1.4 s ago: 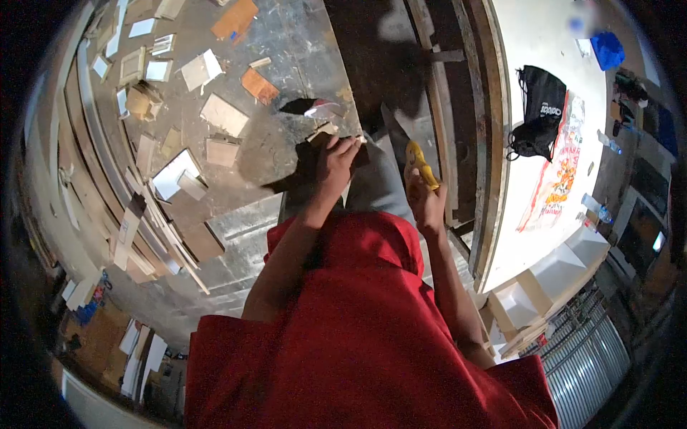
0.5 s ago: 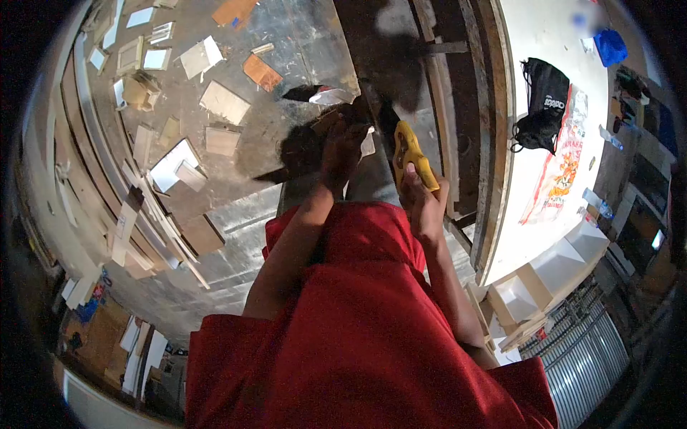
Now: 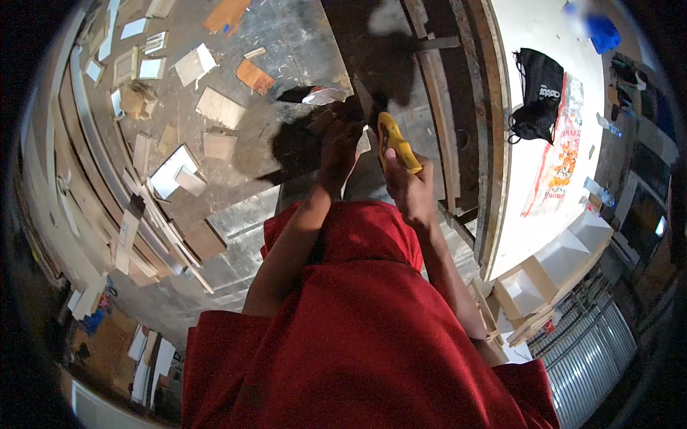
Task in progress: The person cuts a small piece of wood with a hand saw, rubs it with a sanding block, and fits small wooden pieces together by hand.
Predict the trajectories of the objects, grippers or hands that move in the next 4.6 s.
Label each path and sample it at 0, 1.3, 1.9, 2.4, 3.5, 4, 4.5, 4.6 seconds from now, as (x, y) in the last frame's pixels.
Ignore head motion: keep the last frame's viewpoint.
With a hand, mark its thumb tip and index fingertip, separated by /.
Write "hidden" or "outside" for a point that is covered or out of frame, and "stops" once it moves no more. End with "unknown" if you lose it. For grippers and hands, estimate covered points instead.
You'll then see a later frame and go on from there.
hand saw with yellow handle: (383, 127) (399, 151) (378, 143) (382, 139) (392, 127) (398, 147) (454, 170) (469, 182)
small plywood piece: (361, 138) (361, 144) (358, 143) (361, 145) (353, 132) (378, 183) (354, 231) (337, 236)
left hand: (354, 138)/(362, 124) (353, 139)/(353, 131) (357, 134)/(359, 131) (356, 134)/(362, 124) (354, 133)/(351, 129) (378, 184)/(379, 169) (349, 224)/(353, 208) (329, 230)/(333, 212)
right hand: (388, 150)/(389, 168) (408, 183)/(403, 193) (381, 182)/(381, 190) (385, 173)/(388, 185) (391, 150)/(387, 151) (391, 188)/(395, 185) (432, 221)/(435, 226) (444, 233)/(453, 235)

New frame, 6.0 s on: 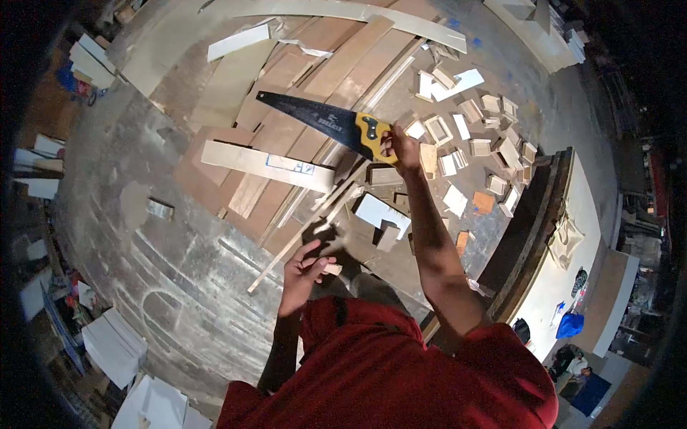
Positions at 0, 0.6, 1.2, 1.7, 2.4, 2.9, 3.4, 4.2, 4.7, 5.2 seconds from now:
hand saw with yellow handle: (333, 122) (317, 126) stops
small plywood piece: (332, 269) (331, 245) (461, 296) (489, 337) (467, 331) (418, 321) (370, 296) (442, 297) (488, 304) (502, 301)
sanding block, white with dark red sandpaper: (424, 249) (424, 249) (424, 249) (424, 249) (424, 249) (424, 249) (401, 216) (448, 256) (464, 269) (476, 280)
left hand: (325, 260)/(320, 244) (326, 251)/(323, 243) (451, 290)/(457, 296) (487, 336)/(485, 326) (467, 335)/(465, 321) (417, 325)/(412, 313) (369, 300)/(364, 287) (439, 290)/(438, 270) (487, 302)/(496, 289) (498, 300)/(509, 289)
right hand: (398, 123)/(385, 136) (372, 137)/(373, 138) (463, 299)/(466, 285) (495, 336)/(497, 326) (516, 264)/(518, 260) (467, 265)/(473, 257) (398, 233)/(401, 211) (490, 320)/(468, 271) (484, 343)/(506, 294) (490, 343)/(521, 300)

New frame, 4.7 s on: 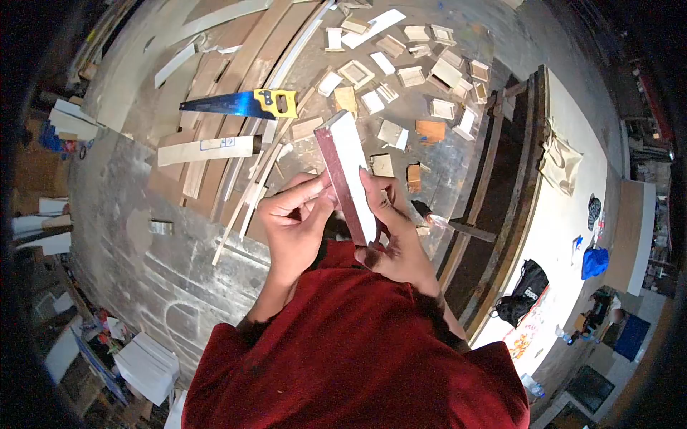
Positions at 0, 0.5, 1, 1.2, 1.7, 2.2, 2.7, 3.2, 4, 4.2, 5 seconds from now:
small plywood piece: (328, 195) (352, 189) (353, 182) (326, 189) (303, 186) (328, 222) (319, 212) (305, 222) (320, 232) (305, 215) (345, 237)
sanding block, white with dark red sandpaper: (347, 179) (375, 192) (390, 183) (407, 187) (367, 212) (382, 218) (365, 217) (413, 196) (383, 215) (374, 220) (420, 189)
left hand: (329, 194)/(328, 172) (348, 190)/(351, 170) (329, 188)/(325, 156) (300, 200)/(296, 157) (282, 188)/(264, 144) (298, 223)/(311, 189) (288, 217)/(306, 197) (314, 235)/(294, 208) (326, 239)/(310, 235) (318, 217)/(306, 209) (362, 247)/(349, 232)
right hand: (353, 256)/(358, 180) (381, 260)/(390, 185) (405, 244)/(414, 180) (407, 259)/(422, 186) (377, 228)/(392, 211) (390, 241)/(395, 215) (374, 236)/(385, 215) (400, 279)/(416, 196) (379, 304)/(372, 217) (359, 311)/(365, 213) (383, 300)/(380, 200)

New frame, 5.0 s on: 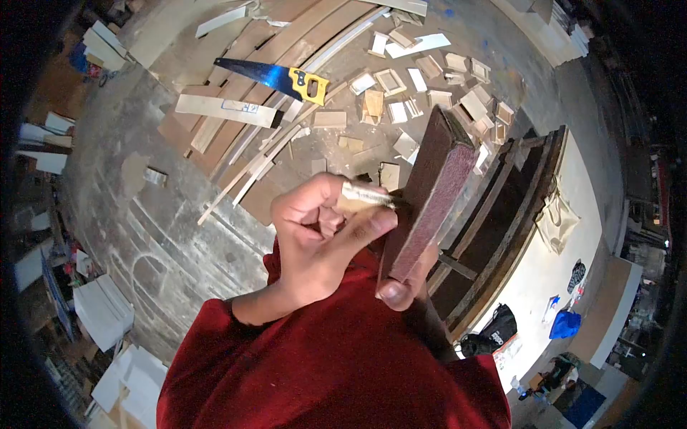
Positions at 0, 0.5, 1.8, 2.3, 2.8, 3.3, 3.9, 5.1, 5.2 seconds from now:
small plywood piece: (368, 199) (339, 165) (341, 179) (356, 194) (361, 211) (360, 225) (326, 184) (306, 175) (305, 169)
sanding block, white with dark red sandpaper: (429, 195) (436, 215) (389, 201) (403, 212) (421, 237) (391, 210) (367, 221) (372, 233) (393, 233)
left hand: (383, 212)/(374, 196) (336, 174)/(331, 150) (345, 197)/(335, 174) (354, 216)/(352, 201) (348, 216)/(337, 202) (346, 233)/(344, 212) (320, 204)/(320, 183) (273, 175)/(292, 166) (276, 176)/(294, 167)
right hand: (375, 285)/(397, 188) (408, 283)/(437, 201) (358, 281)/(402, 196) (368, 269)/(405, 206) (375, 297)/(422, 239) (371, 269)/(403, 205) (348, 309)/(378, 219) (339, 288)/(375, 224) (345, 283)/(391, 217)

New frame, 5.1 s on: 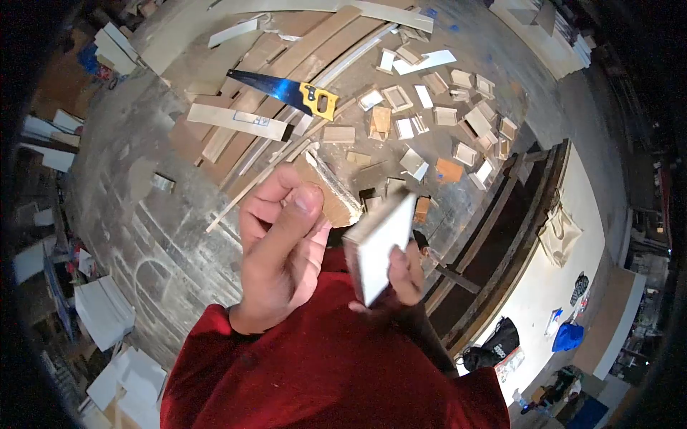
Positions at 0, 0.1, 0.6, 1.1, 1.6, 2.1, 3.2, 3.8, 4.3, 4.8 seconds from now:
small plywood piece: (327, 190) (327, 185) (342, 216) (367, 232) (344, 174) (322, 162) (374, 183) (376, 185) (366, 219) (354, 227)
sanding block, white with dark red sandpaper: (380, 245) (400, 245) (389, 245) (406, 250) (389, 226) (383, 192) (402, 205) (434, 247) (390, 239) (400, 257)
left hand: (299, 189)/(316, 181) (301, 190)/(316, 182) (337, 229)/(336, 189) (365, 231)/(369, 220) (337, 175)/(331, 160) (316, 170)/(316, 153) (373, 183)/(374, 176) (374, 189)/(377, 174) (359, 214)/(356, 201) (343, 238)/(340, 220)
right hand: (348, 295)/(383, 236) (355, 290)/(399, 229) (352, 318)/(388, 239) (389, 311)/(405, 224) (376, 288)/(380, 222) (400, 261)/(369, 188) (360, 265)/(414, 205) (410, 292)/(446, 243) (354, 307)/(399, 227) (414, 312)/(386, 251)

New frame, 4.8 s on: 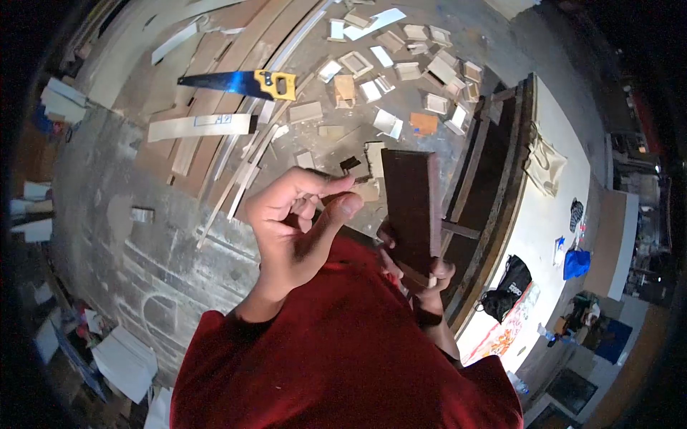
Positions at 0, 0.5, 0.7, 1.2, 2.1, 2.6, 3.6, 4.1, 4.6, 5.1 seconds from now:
small plywood piece: (360, 190) (402, 232) (380, 232) (341, 228) (341, 199) (325, 193) (275, 206) (264, 193) (254, 219) (234, 201)
sanding block, white with dark red sandpaper: (411, 212) (424, 235) (405, 237) (393, 232) (379, 212) (373, 188) (360, 182) (336, 212) (338, 221) (307, 208)
left hand: (351, 204)/(343, 185) (386, 238)/(389, 230) (376, 232)/(379, 224) (339, 230)/(334, 221) (341, 210)/(330, 207) (337, 209)/(336, 194) (291, 224)/(265, 190) (284, 209)/(263, 179) (268, 236)/(235, 199) (242, 210)/(226, 185)
right hand: (443, 265)/(393, 211) (459, 302)/(396, 242) (395, 311)/(416, 232) (398, 290)/(407, 225) (374, 284)/(392, 205) (375, 255)/(391, 179) (357, 254)/(374, 171) (339, 288)/(355, 207) (325, 292)/(340, 215) (302, 291)/(318, 204)

